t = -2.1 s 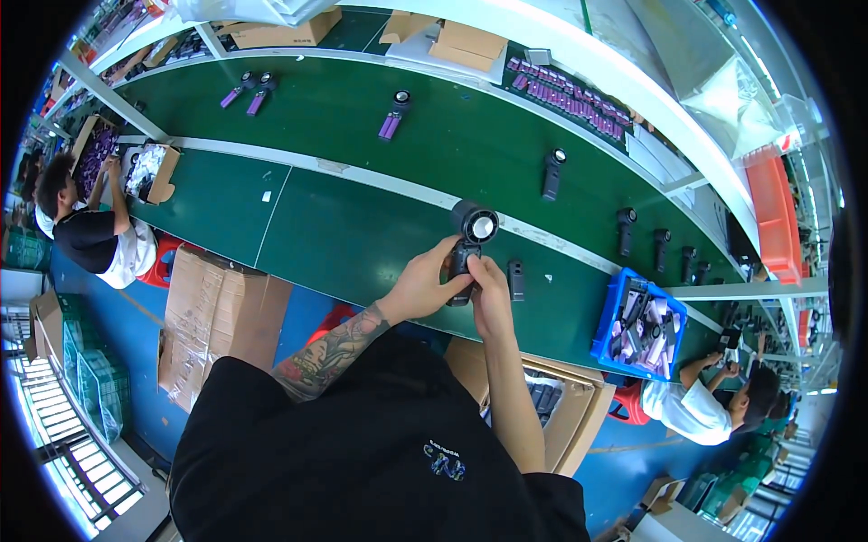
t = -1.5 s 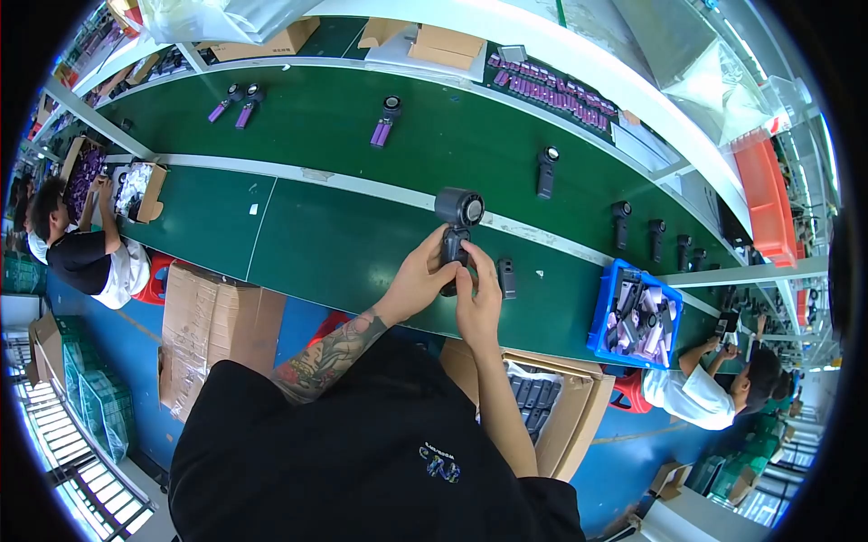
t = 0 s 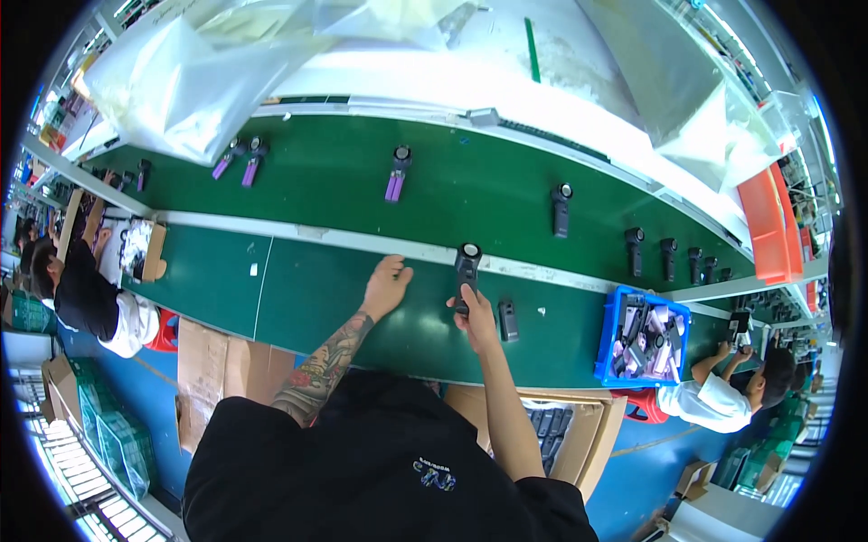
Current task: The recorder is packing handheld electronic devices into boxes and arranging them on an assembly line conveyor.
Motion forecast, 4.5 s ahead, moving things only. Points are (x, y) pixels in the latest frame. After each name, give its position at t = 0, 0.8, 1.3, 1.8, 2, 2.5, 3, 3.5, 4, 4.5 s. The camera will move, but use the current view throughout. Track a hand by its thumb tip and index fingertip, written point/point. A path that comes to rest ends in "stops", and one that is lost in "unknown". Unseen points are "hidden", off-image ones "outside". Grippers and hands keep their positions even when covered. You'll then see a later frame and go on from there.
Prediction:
black handheld fan: (465, 278) (533, 206) stops
black handheld fan: (397, 175) (428, 185) (461, 238) (480, 268) (494, 277) (471, 267) (439, 264) (471, 230) (510, 211) (510, 211)
black handheld fan: (254, 163) (254, 163) (254, 163) (254, 163) (254, 163) (254, 163) (254, 163) (254, 163) (313, 171) (407, 210)
black fan handle cover: (509, 320) (512, 321) (478, 263) (474, 279) (481, 290) (467, 279) (441, 277) (470, 243) (511, 219) (511, 219)
black fan handle cover: hidden (487, 339) (487, 339) (487, 339) (487, 339) (487, 339) (487, 339) (484, 337) (481, 335) (441, 249)
left hand: (414, 272)/(403, 256) (433, 210)/(432, 198) (447, 238)/(458, 229) (475, 275)/(477, 244) (483, 292)/(488, 256) (475, 290)/(477, 253) (446, 284)/(443, 265) (300, 206)/(285, 196) (327, 193)/(323, 189) (404, 228)/(419, 212)
right hand: (463, 292)/(457, 293) (510, 339)/(520, 314) (477, 286)/(489, 262) (482, 289)/(497, 265) (492, 282)/(495, 260) (482, 293)/(486, 269) (437, 296)/(443, 278) (472, 261)/(470, 258) (477, 354)/(493, 332) (432, 267)/(445, 243)

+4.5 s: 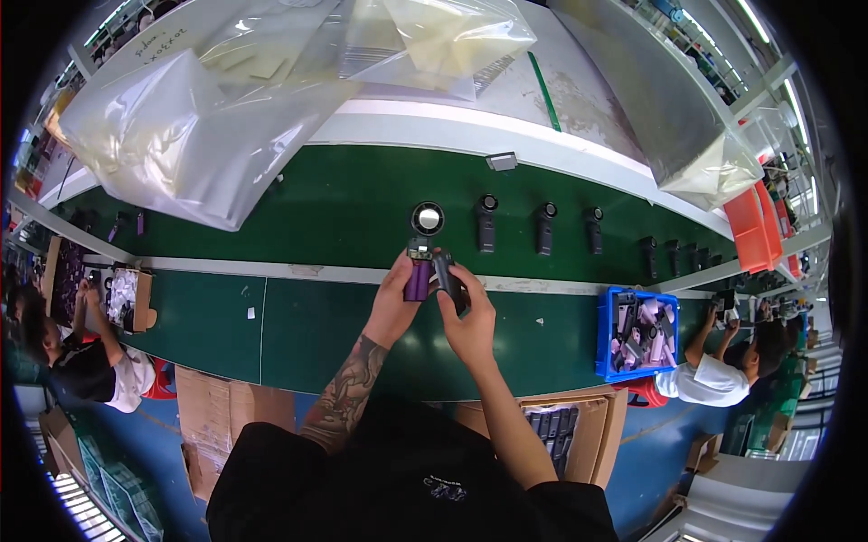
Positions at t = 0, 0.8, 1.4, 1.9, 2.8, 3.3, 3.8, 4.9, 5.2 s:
black handheld fan: (422, 252) (456, 302) (431, 277) (461, 199) stops
black fan handle cover: (446, 279) (447, 307) (431, 285) (460, 207) stops
stack of black fan handle covers: hidden hidden hidden hidden (512, 403) (549, 428) (560, 420) (562, 418) (547, 421)
left hand: (409, 262)/(420, 243) (453, 315)/(459, 292) (392, 326)/(389, 314) (401, 360)/(403, 356) (426, 373)/(422, 362) stops
right hand: (442, 298)/(451, 273) (448, 338)/(449, 308) (431, 290)/(426, 298) (522, 377)/(522, 368) (505, 402)/(515, 399) (561, 420)/(558, 419) (553, 422)/(566, 411) (556, 427)/(566, 410) (543, 433)/(552, 414)

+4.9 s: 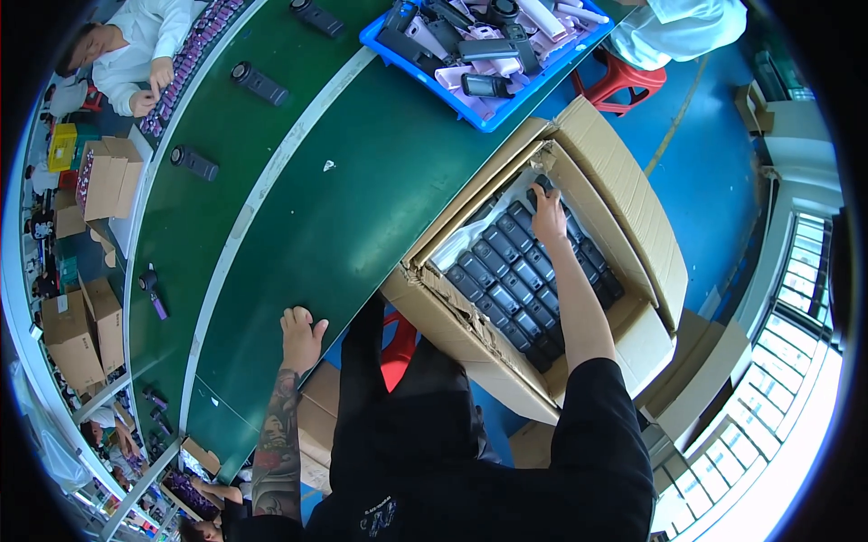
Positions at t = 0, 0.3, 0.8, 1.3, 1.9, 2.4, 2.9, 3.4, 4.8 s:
stack of black fan handle covers: (538, 198) (516, 221) (509, 224) (486, 252) (484, 272) (469, 270) (471, 268) (475, 265) (282, 262)
right hand: (543, 213)/(533, 186) (526, 237)/(513, 208) (517, 241)/(505, 217) (503, 262)/(490, 242) (495, 283)/(482, 257) (481, 282)/(468, 255) (476, 277)/(469, 256) (490, 273)/(486, 253) (314, 251)/(298, 207)

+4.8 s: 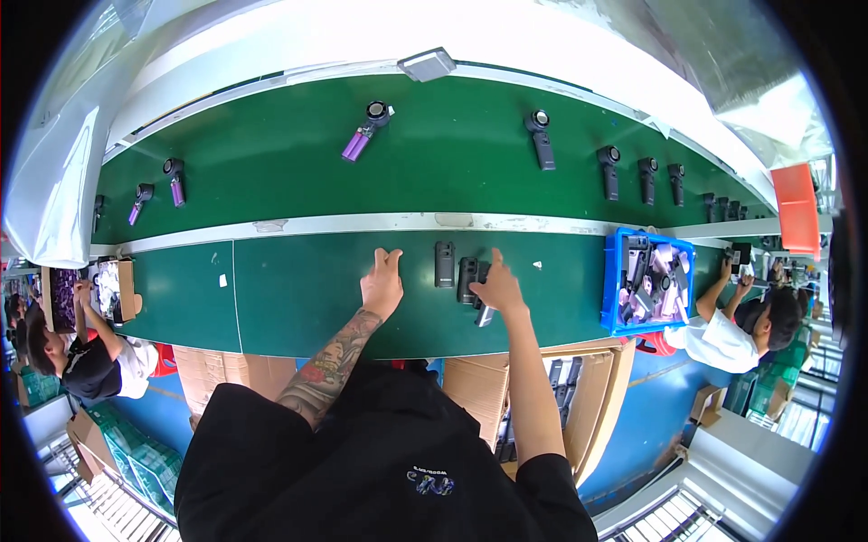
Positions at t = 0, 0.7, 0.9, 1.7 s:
black handheld fan: (366, 131) (366, 131) (366, 131) (457, 241)
black fan handle cover: (486, 313) (530, 309) (548, 316) (484, 274)
left hand: (394, 278)/(397, 255) (416, 260)/(416, 246) (400, 195)/(382, 174) (446, 238)/(455, 213)
right hand: (478, 287)/(495, 252) (533, 277)/(532, 272) (554, 311)/(549, 298) (480, 291)/(500, 256)

